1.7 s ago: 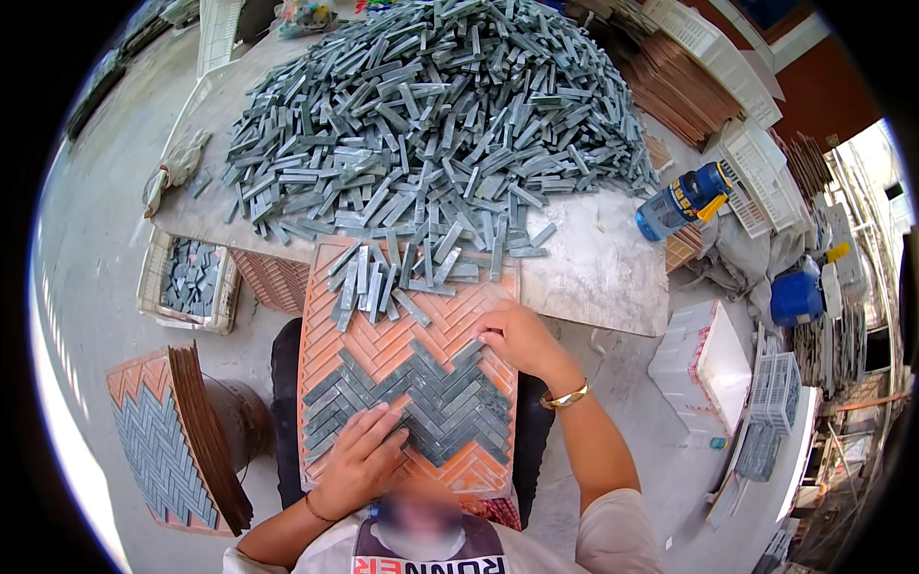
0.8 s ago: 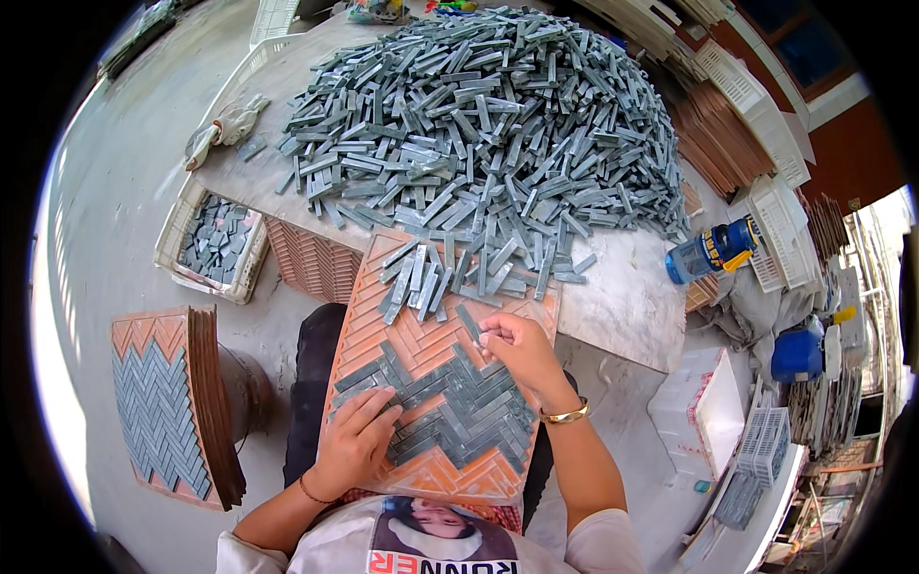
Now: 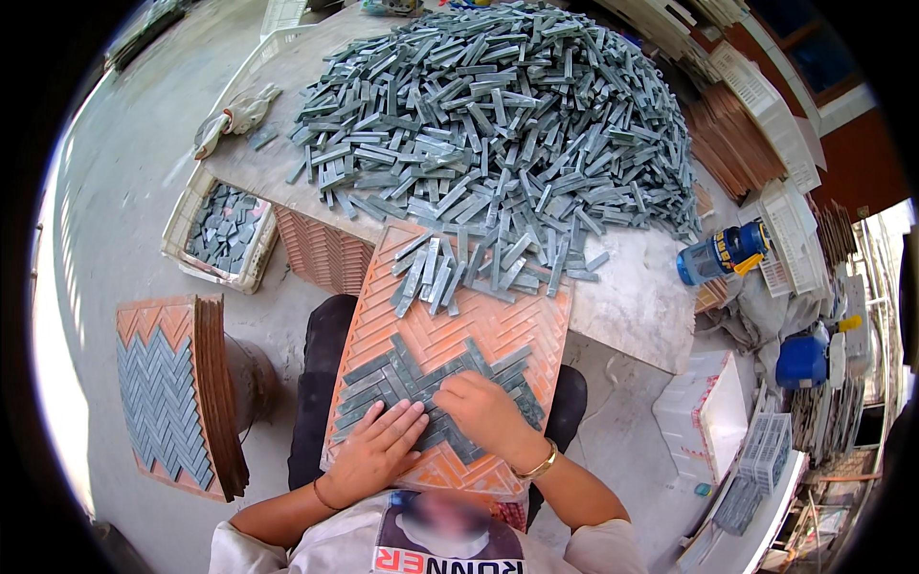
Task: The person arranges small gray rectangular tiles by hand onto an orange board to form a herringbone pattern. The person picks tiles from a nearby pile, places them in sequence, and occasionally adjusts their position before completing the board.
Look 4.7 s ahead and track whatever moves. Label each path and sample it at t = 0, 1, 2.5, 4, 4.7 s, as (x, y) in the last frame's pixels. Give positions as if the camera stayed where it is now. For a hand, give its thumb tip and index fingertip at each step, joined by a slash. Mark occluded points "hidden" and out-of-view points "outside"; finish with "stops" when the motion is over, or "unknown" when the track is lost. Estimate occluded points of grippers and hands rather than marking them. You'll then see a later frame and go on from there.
gray rectangular tile: (492, 291) (476, 339) hidden hidden hidden
gray rectangular tile: hidden hidden (482, 266) (473, 264) (504, 344)
left hand: (416, 453)/(424, 419) (456, 412)/(458, 354) (479, 401)/(487, 346) (482, 394)/(478, 331) (492, 415)/(494, 350)
right hand: (450, 406)/(441, 399) (492, 348)/(493, 342) (504, 285)/(520, 273) (478, 279)/(487, 262) (513, 334)/(515, 325)

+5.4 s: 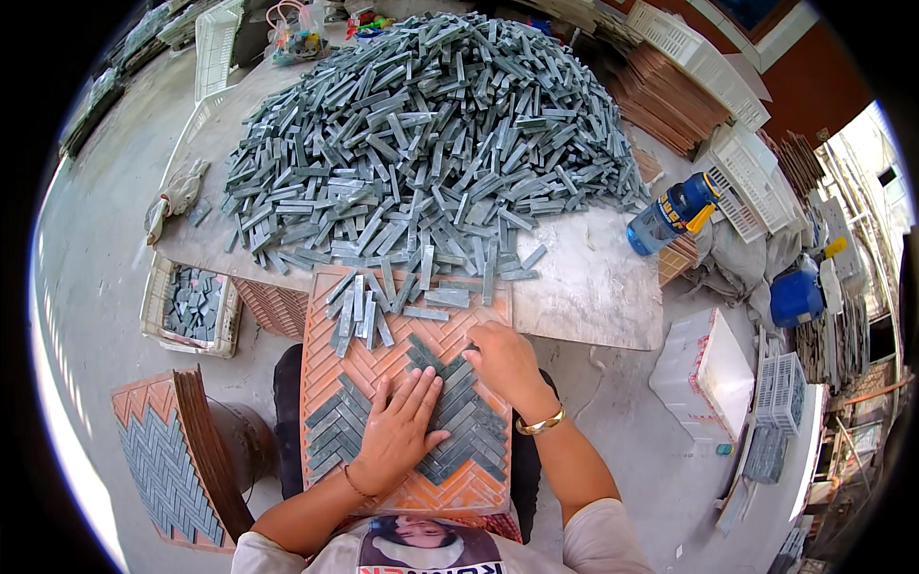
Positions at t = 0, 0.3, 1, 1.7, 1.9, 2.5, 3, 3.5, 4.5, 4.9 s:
gray rectangular tile: (454, 366) (463, 357) (473, 369) (469, 408) (470, 408) (460, 392) (454, 368) (462, 361) hidden hidden
gray rectangular tile: (427, 313) (427, 313) (427, 313) (427, 313) (427, 313) (427, 313) (427, 313) (427, 313) (432, 323) (427, 334)
left hand: (446, 434)/(437, 381) (446, 426)/(434, 371) (449, 429)/(440, 382) (436, 401)/(448, 425) (434, 400)/(449, 425) (429, 404)/(435, 410) (432, 412)/(441, 384) (457, 427)/(455, 377) (463, 421)/(457, 366) (452, 424)/(447, 374)
right hand: (467, 355)/(473, 341) (466, 359)/(472, 345) (494, 361)/(494, 352) (495, 408)/(498, 398) (496, 409)/(501, 399) (483, 383)/(478, 375) (466, 353)/(467, 338) (472, 355)/(481, 347) (448, 330)/(453, 324) (438, 339)/(441, 333)

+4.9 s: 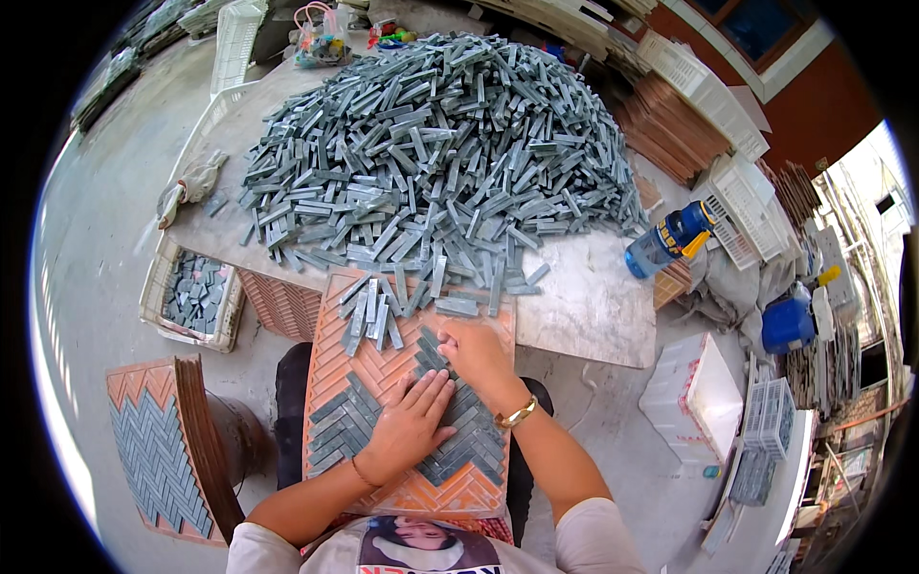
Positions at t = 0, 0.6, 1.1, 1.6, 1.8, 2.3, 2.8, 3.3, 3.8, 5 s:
gray rectangular tile: (458, 303) (453, 305) (465, 352) (464, 349) (467, 352) (461, 352) (501, 370) (488, 401) (501, 340) hidden
left hand: (451, 429)/(448, 380) (453, 405)/(452, 352) (443, 401)/(446, 353) (434, 390)/(444, 344) (435, 392)/(444, 344) (429, 393)/(437, 347) (443, 432)/(456, 385) (438, 457)/(449, 411) (449, 428)/(454, 380) unknown
right hand: (441, 346)/(444, 341) (462, 317)/(465, 302) (478, 349)/(477, 337) (476, 345)/(477, 343) (478, 342)/(479, 340) (471, 339)/(473, 337) (513, 367)/(512, 371) (503, 405)/(501, 403) (517, 344)/(515, 343) (482, 303)/(481, 289)

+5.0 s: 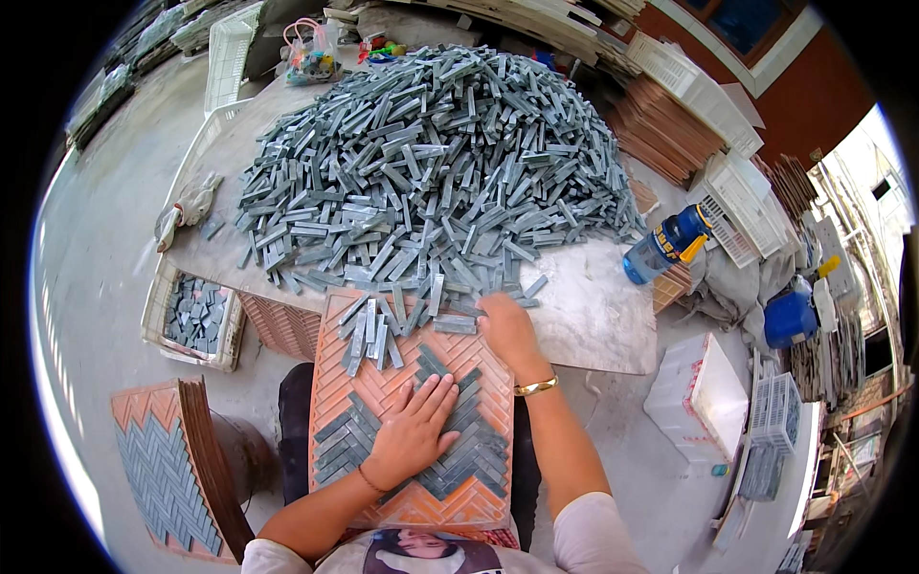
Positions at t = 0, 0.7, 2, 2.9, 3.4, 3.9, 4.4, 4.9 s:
gray rectangular tile: (485, 304) (491, 416) hidden hidden hidden hidden hidden hidden
gray rectangular tile: (455, 320) (455, 320) (501, 380) (504, 401) hidden hidden hidden hidden
gray rectangular tile: (454, 329) (454, 329) (454, 329) (454, 329) (458, 328) (491, 385) (490, 384) hidden
right hand: (480, 318)/(478, 304) (503, 429)/(504, 418) (508, 389)/(510, 382) (524, 386)/(522, 379) (467, 334)/(467, 316) (497, 400)/(500, 388) (492, 395)/(495, 381) (459, 314)/(465, 300)

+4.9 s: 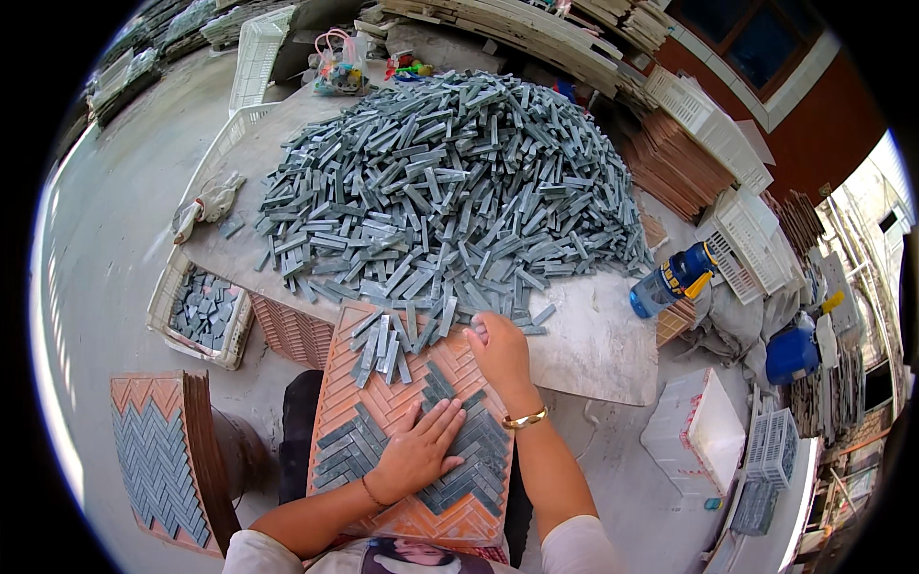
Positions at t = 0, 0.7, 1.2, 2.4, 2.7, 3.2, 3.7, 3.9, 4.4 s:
gray rectangular tile: (468, 324) (466, 350) (495, 407) (498, 393) (494, 393) (496, 390) (493, 400) stops
left hand: (463, 460)/(461, 413) (474, 458)/(469, 414) (466, 459)/(465, 414) (496, 458)/(497, 413) (491, 456)/(496, 413) (455, 437)/(464, 401) (460, 449)/(466, 414) unknown
right hand: (470, 337)/(477, 323) (470, 359)/(473, 345) (502, 418)/(506, 406) (505, 393)/(503, 382) (501, 398)/(501, 389) (498, 385)/(501, 375) (495, 412)/(502, 400) (492, 419)/(501, 403) (505, 412)/(511, 401)

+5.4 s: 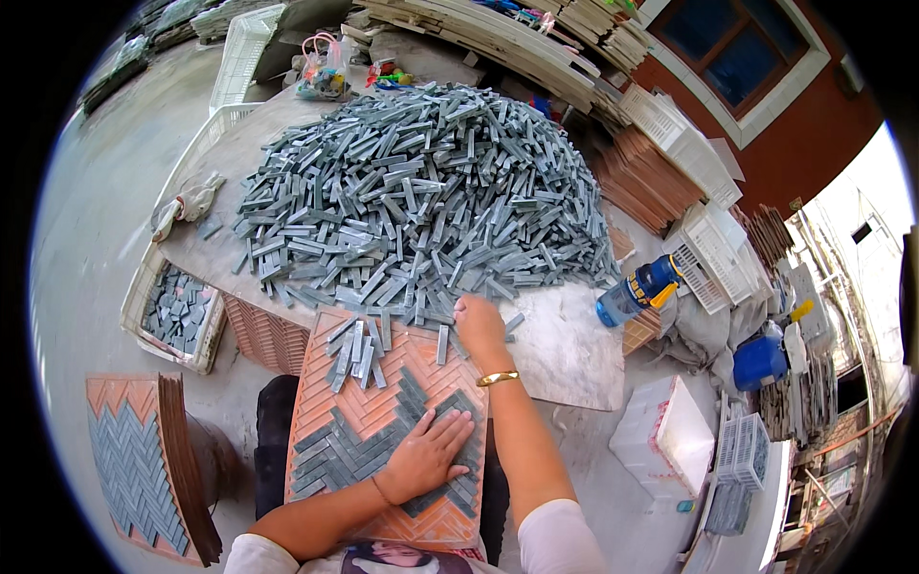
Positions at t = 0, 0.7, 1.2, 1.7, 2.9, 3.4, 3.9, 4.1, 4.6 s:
gray rectangular tile: (459, 313) (470, 388) (466, 392) (461, 392) (467, 394) (447, 385) (373, 414) (370, 415) (363, 408)
left hand: (467, 470)/(470, 424) (464, 471)/(467, 427) (453, 467)/(461, 424) (448, 436)/(450, 396) (449, 436)/(453, 397) (379, 494)/(382, 463) (305, 458)/(302, 436) (300, 456)/(295, 434) (331, 461)/(328, 439)
right hand: (453, 314)/(459, 306) (477, 401)/(480, 385) (473, 397)/(473, 384) (467, 398)/(472, 389) (473, 406)/(477, 394) (450, 397)/(454, 385) (380, 427)/(383, 413) (378, 428)/(381, 414) (371, 420)/(372, 406)

